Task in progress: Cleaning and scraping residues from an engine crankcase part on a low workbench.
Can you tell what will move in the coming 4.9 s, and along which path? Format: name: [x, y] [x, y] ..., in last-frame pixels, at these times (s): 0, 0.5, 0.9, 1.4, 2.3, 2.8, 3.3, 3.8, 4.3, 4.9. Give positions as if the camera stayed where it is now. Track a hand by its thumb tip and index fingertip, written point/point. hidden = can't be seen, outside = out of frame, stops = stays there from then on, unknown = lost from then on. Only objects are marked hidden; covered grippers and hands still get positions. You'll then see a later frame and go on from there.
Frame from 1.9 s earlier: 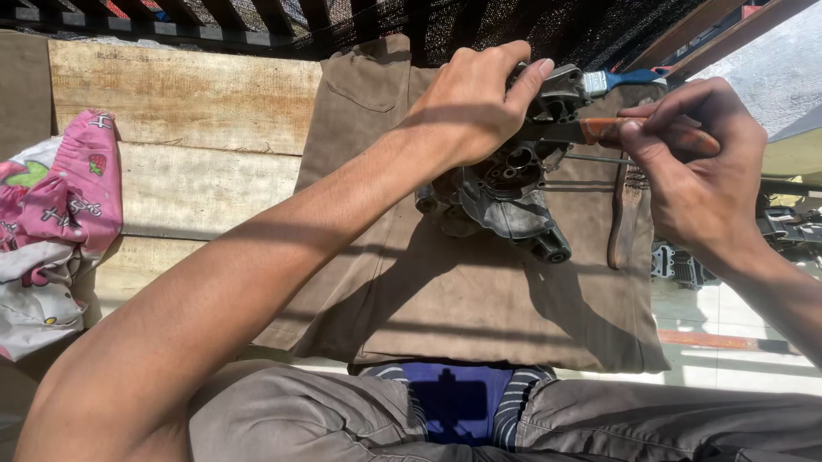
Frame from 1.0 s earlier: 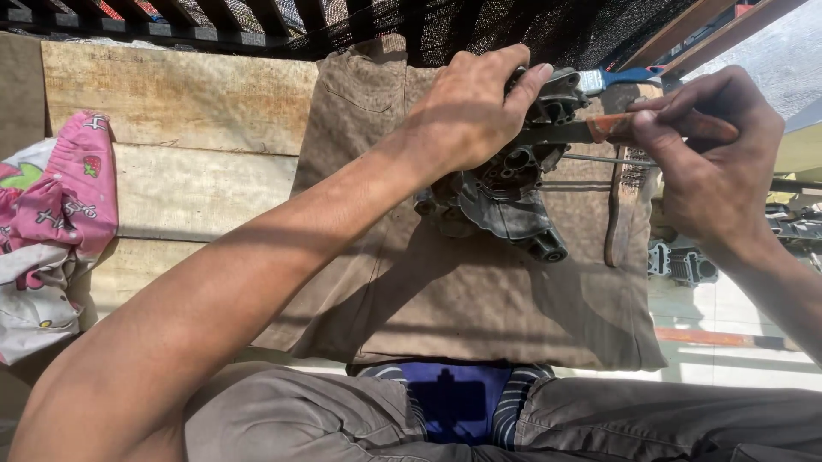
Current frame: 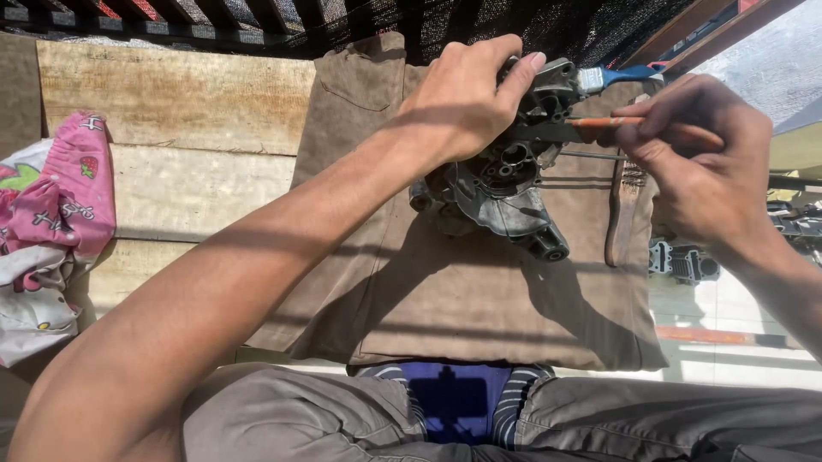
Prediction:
wooden-handled knife: [595, 127] [605, 131] [580, 141] [584, 160] [570, 154] [584, 142] [563, 156] [572, 151] [577, 141] [572, 157]
right hand: [628, 142]/[648, 127] [643, 123]/[675, 110] [613, 155]/[618, 136] [622, 178]/[604, 147] [595, 171]/[578, 147] [606, 161]/[602, 118] [597, 177]/[588, 147] [596, 171]/[583, 134] [605, 157]/[597, 114] [612, 184]/[588, 142]

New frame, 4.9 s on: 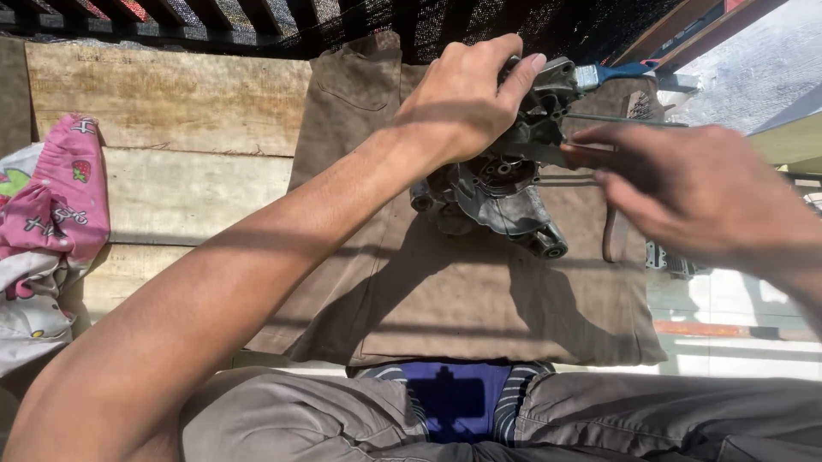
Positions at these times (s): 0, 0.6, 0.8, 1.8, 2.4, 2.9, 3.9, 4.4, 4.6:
metal engine crankcase: [501, 163] [531, 169] [528, 167] [521, 153] [520, 161] [511, 163] [503, 163] stops
wooden-handled knife: [569, 155] [650, 255] [636, 216] [598, 221] stops
blue-handled paintbrush: [604, 73] [604, 73] [604, 73] [613, 78] [814, 173] [564, 156] [569, 143] [553, 150] [532, 175]
left hand: [531, 59]/[518, 49] [555, 74]/[534, 70] [553, 72]/[534, 67] [536, 55]/[514, 63] [540, 69]/[522, 63] [543, 73]/[531, 74] [559, 59]/[518, 109] [553, 59]/[515, 104] [556, 61]/[513, 112]
right hand: [608, 182]/[583, 140] [637, 290]/[652, 259] [598, 259]/[628, 223] [647, 67]/[626, 57] [792, 114]/[803, 70] [585, 197]/[559, 195] [589, 173]/[590, 173] [584, 191]/[556, 196] [599, 203]/[559, 202]

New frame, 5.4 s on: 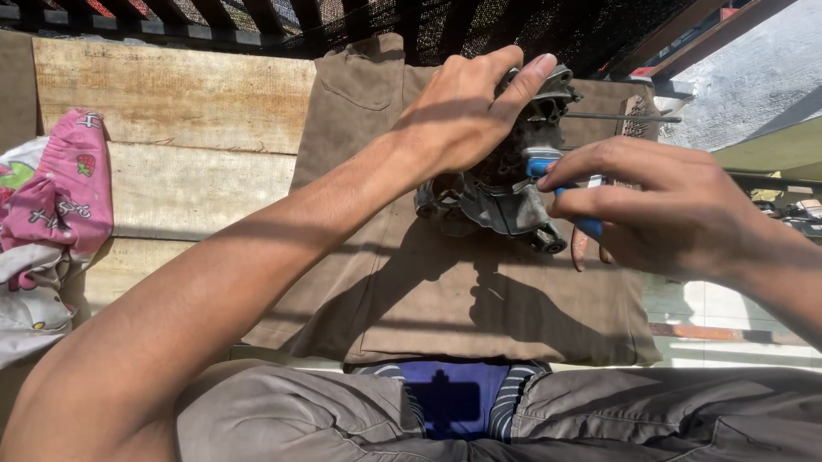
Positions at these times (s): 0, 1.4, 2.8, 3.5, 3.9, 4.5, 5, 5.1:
blue-handled paintbrush: hidden [617, 183] [657, 138] [683, 129] [621, 150] [603, 135] stops
left hand: [545, 62]/[512, 105] [546, 70]/[516, 99] [510, 69]/[486, 92] [496, 69]/[475, 92] [498, 67]/[474, 92] [502, 73]/[481, 90] [506, 88]/[487, 102] [507, 92]/[491, 96]
right hand: [588, 200]/[563, 218] [570, 196]/[564, 169] [640, 187]/[645, 183] [653, 175]/[659, 172] [605, 197]/[608, 192] [613, 194]/[636, 176] [653, 150]/[682, 168] [622, 132]/[643, 102]

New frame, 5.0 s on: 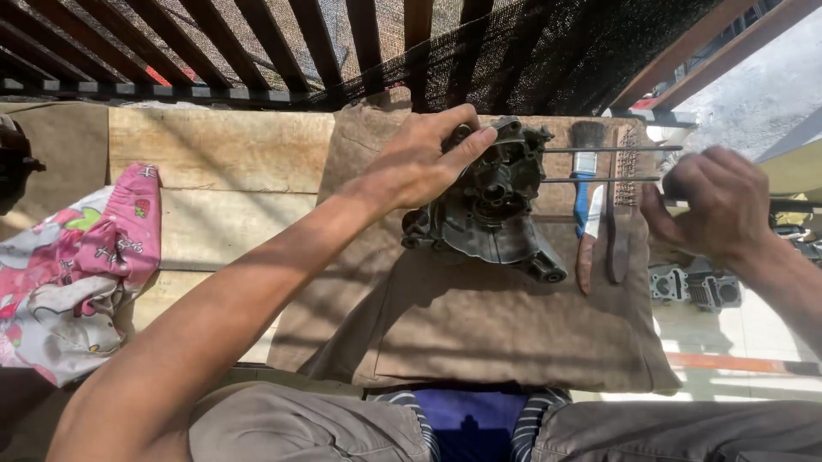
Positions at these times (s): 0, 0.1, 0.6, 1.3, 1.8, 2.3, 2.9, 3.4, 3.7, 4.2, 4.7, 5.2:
metal engine crankcase: [488, 196] [487, 199] [494, 215] [473, 198] [481, 204] [479, 232] [486, 242] [486, 242] [480, 238] [487, 233] [470, 257] [476, 259]
left hand: [491, 135]/[479, 146] [492, 139]/[483, 139] [496, 169]/[487, 177] [409, 276]/[420, 260] [386, 206]/[379, 200] [371, 187]/[373, 185] [336, 160]/[337, 156] [456, 134]/[441, 62] [445, 158]/[427, 129] [407, 147]/[399, 139] [445, 114]/[422, 73] [462, 194]/[473, 183]
right hand: [648, 180]/[678, 197] [613, 165]/[632, 137] [547, 224]/[555, 227] [564, 241]/[554, 193] [533, 270]/[552, 244] [535, 310]/[556, 275] [607, 195]/[629, 202] [655, 99]/[616, 72] [520, 178]/[523, 180] [519, 142]/[538, 131] [492, 170]/[490, 184] [510, 98]/[505, 87]

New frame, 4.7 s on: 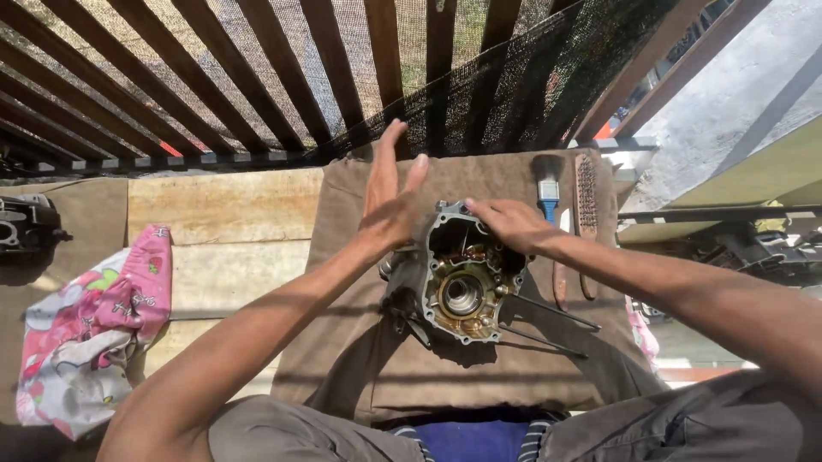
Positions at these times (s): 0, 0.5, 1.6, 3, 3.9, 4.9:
metal engine crankcase: [460, 273] [463, 273] [460, 288] [475, 262] [468, 186] [486, 151]
left hand: [423, 154]/[404, 123] [448, 218]/[458, 208] [474, 264]/[477, 212] [399, 254]/[396, 237] [400, 187]/[416, 230] [443, 139]/[439, 140]
right hand: [473, 196]/[475, 209] [478, 136]/[475, 127] [467, 247]/[464, 209] [543, 341]/[547, 292] [529, 144]/[559, 141] [550, 143]/[560, 117]

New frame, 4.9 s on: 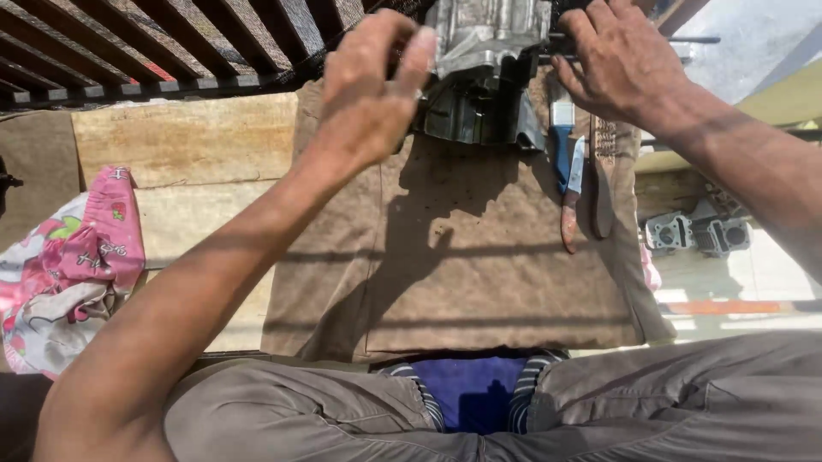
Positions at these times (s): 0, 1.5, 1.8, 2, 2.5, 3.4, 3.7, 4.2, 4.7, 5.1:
metal engine crankcase: [482, 64] [462, 66] [407, 109] [361, 117] [313, 150] [306, 128] [304, 119] [326, 143] [313, 138] [313, 138]
blue-handled paintbrush: [563, 128] [563, 128] [563, 128] [563, 128] [563, 128] [552, 125] [547, 115] [500, 120] [457, 215] [480, 135]
left hand: [425, 37]/[422, 45] [402, 134]/[397, 90] [358, 180]/[353, 174] [317, 193]/[314, 199] [364, 1]/outside outside outside outside [157, 114]/[139, 74] [138, 96]/[116, 72]
right hand: [558, 54]/[573, 19] [593, 13]/outside outside [415, 0]/outside [273, 43]/[297, 38] [540, 155]/[558, 145] [534, 141]/[539, 133] [531, 132]/[508, 124] [475, 201]/[463, 197] [489, 141]/[489, 133]

